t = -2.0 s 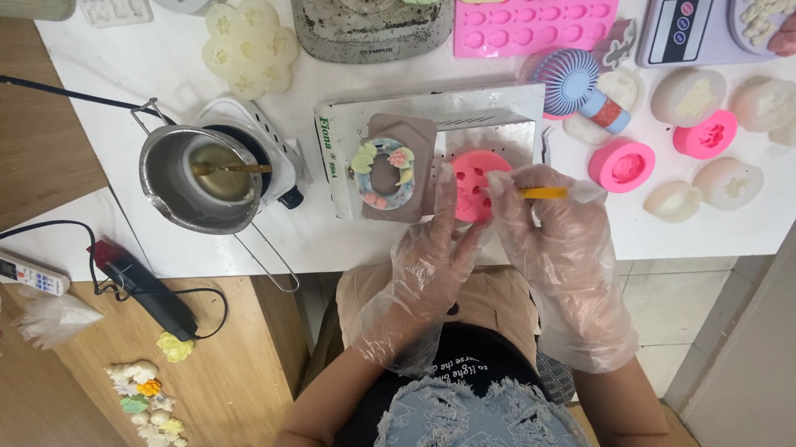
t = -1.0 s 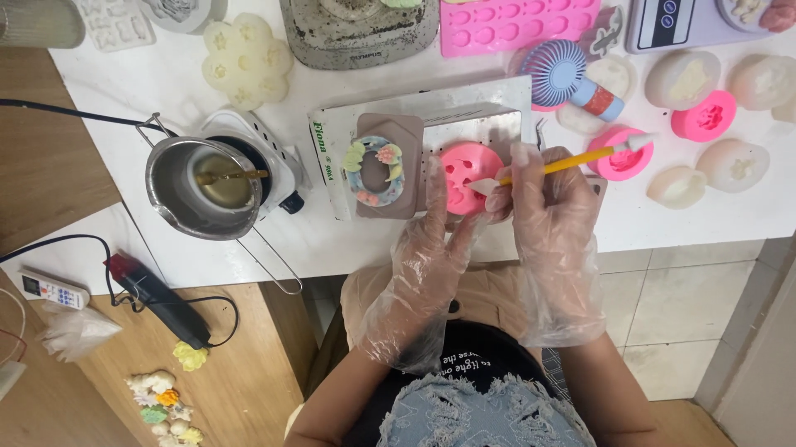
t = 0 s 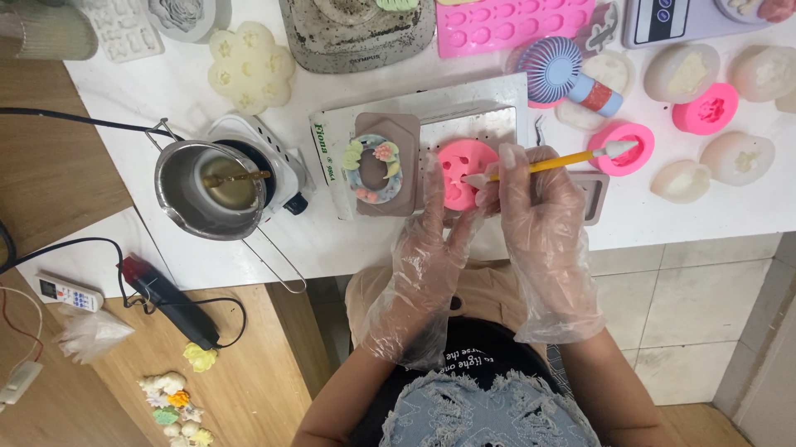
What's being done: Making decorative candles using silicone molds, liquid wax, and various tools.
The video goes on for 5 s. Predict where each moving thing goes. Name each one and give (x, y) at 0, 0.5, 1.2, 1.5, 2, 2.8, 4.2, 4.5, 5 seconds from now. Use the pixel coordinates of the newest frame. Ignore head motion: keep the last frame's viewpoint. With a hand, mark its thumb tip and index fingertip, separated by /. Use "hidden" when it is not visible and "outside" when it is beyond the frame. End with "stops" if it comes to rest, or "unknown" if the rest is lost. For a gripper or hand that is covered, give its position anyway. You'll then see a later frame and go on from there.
yellow sculpting tool with white tips: (551, 164) (574, 177) (333, 262) (296, 254) (292, 293) (566, 263) (544, 267) (537, 267) (535, 254)
round pink silicone mold with several small cavities: (468, 174) (467, 178) (466, 198) stops
left hand: (475, 218)/(428, 167) (474, 221)/(431, 170) (226, 327)/(161, 344) (244, 308)/(268, 280) (247, 303)/(277, 276) (338, 322)/(329, 297) (447, 220)/(479, 233) stops
right hand: (507, 156)/(501, 172) (544, 162)/(524, 179) (304, 262)/(302, 253) (273, 257)/(268, 246) (274, 295)/(257, 281) (535, 242)/(536, 244) (511, 243)/(515, 253) (506, 244)/(508, 251) (507, 235)/(508, 240)

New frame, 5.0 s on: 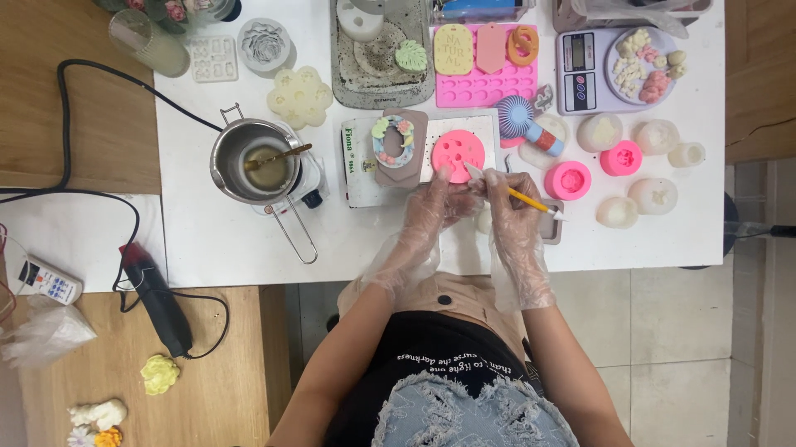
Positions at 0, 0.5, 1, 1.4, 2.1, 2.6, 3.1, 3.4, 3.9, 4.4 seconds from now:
yellow sculpting tool with white tips: (514, 194) (514, 196) (509, 195) (507, 196) (518, 196) (511, 199) (503, 201) (467, 208) (327, 162) (289, 186)
left hand: (442, 169)/(469, 189) (442, 168)/(470, 190) (439, 169)/(464, 191) (425, 169)/(460, 189) (423, 166)/(455, 188) (424, 168)/(455, 190) (421, 175)/(446, 197) (368, 193)/(411, 210) (222, 191)/(234, 166) (198, 197)/(195, 190)
right hand: (493, 176)/(493, 184) (487, 177)/(489, 189) (484, 182)/(484, 192) (484, 183)/(483, 193) (495, 182)/(493, 190) (486, 186)/(485, 195) (476, 191)/(476, 201) (440, 198)/(437, 206) (298, 165)/(306, 170) (266, 186)/(260, 182)

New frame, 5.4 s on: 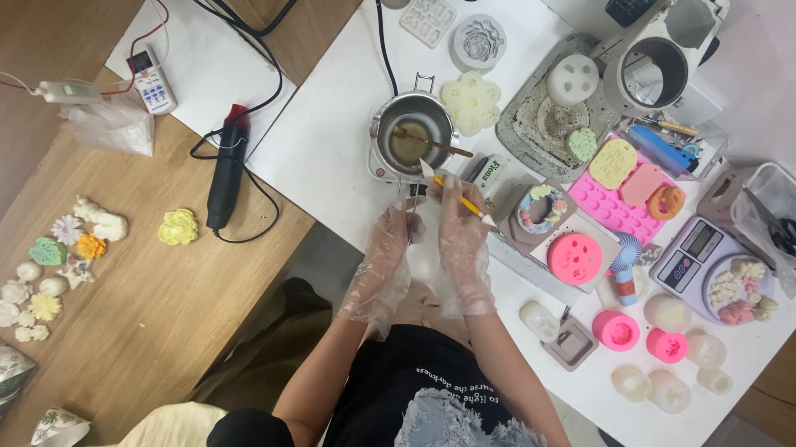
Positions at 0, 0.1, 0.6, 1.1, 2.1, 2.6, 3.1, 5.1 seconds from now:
yellow sculpting tool with white tips: (460, 197) (461, 195) (461, 228) (566, 309) (607, 278) (602, 252) (596, 228) (596, 228)
blue handheld mini fan: (624, 263) (624, 263) (624, 263) (624, 263) (624, 263) (625, 252) (633, 247) hidden
left hand: (402, 203)/(422, 206) (403, 204)/(422, 207) (410, 214)/(427, 211) (419, 220)/(398, 208) (586, 318)/(586, 304) (622, 341)/(611, 321) (648, 363)/(632, 339) unknown
right hand: (446, 185)/(440, 183) (451, 185)/(443, 188) (461, 226)/(456, 232) (634, 341)/(629, 315) (673, 315)/(670, 328) (672, 283)/(691, 270) (659, 279)/(674, 270) unknown

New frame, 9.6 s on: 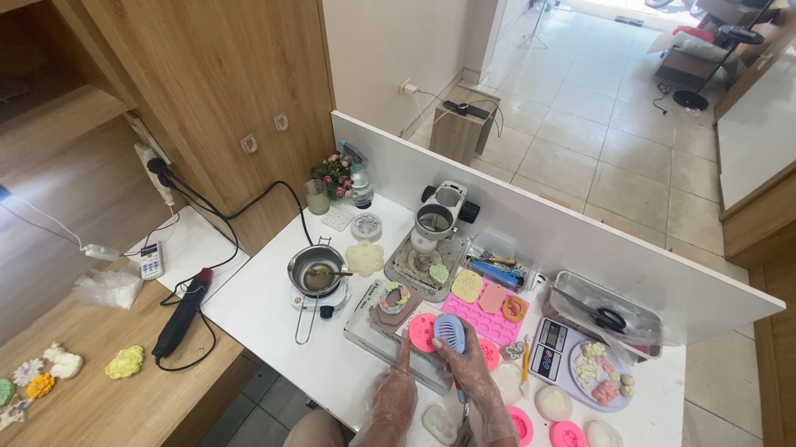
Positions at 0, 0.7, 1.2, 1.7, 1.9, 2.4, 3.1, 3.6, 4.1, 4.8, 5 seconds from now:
left hand: (404, 387)/(397, 333) (405, 383)/(400, 331) (404, 381)/(402, 332) (415, 386)/(415, 336) (414, 386)/(415, 338) (413, 387)/(410, 335) (415, 398)/(408, 338) (420, 393)/(413, 343) (401, 395)/(405, 353) outside outside
right hand: (436, 342)/(451, 321) (438, 342)/(456, 321) (438, 345)/(459, 324) (451, 340)/(453, 335) (445, 343)/(446, 338) (443, 342)/(451, 330) (443, 343)/(455, 330) (443, 348)/(461, 334) (446, 342)/(461, 331) (438, 347)/(454, 328) (437, 347)/(450, 329)

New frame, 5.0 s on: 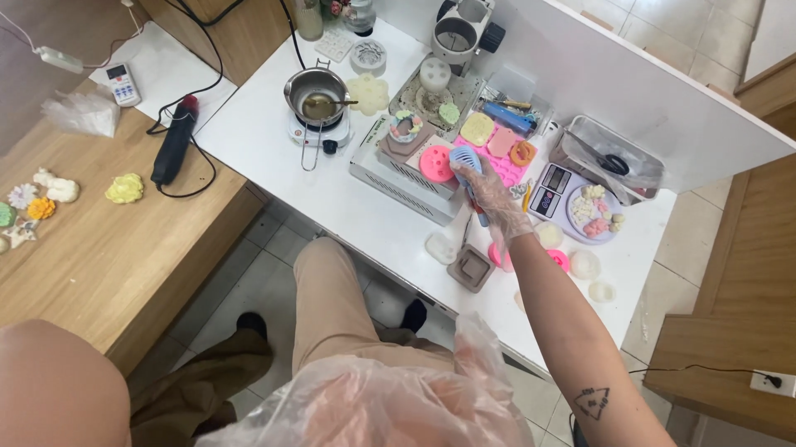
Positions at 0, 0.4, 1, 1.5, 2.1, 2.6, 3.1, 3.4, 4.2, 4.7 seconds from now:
left hand: (491, 247)/(494, 196) outside/(630, 413) (441, 227)/(405, 177) (449, 190)/(408, 152) (443, 185)/(415, 148) (444, 187)/(414, 151) (460, 188)/(429, 154) (454, 190)/(423, 150) (443, 192)/(411, 156) (443, 192)/(413, 157)
right hand: (454, 168)/(464, 157) (454, 165)/(463, 155) (456, 164)/(457, 160) (461, 163)/(459, 162) (455, 164)/(458, 161) (451, 168)/(460, 161) (465, 169)/(482, 161) stops

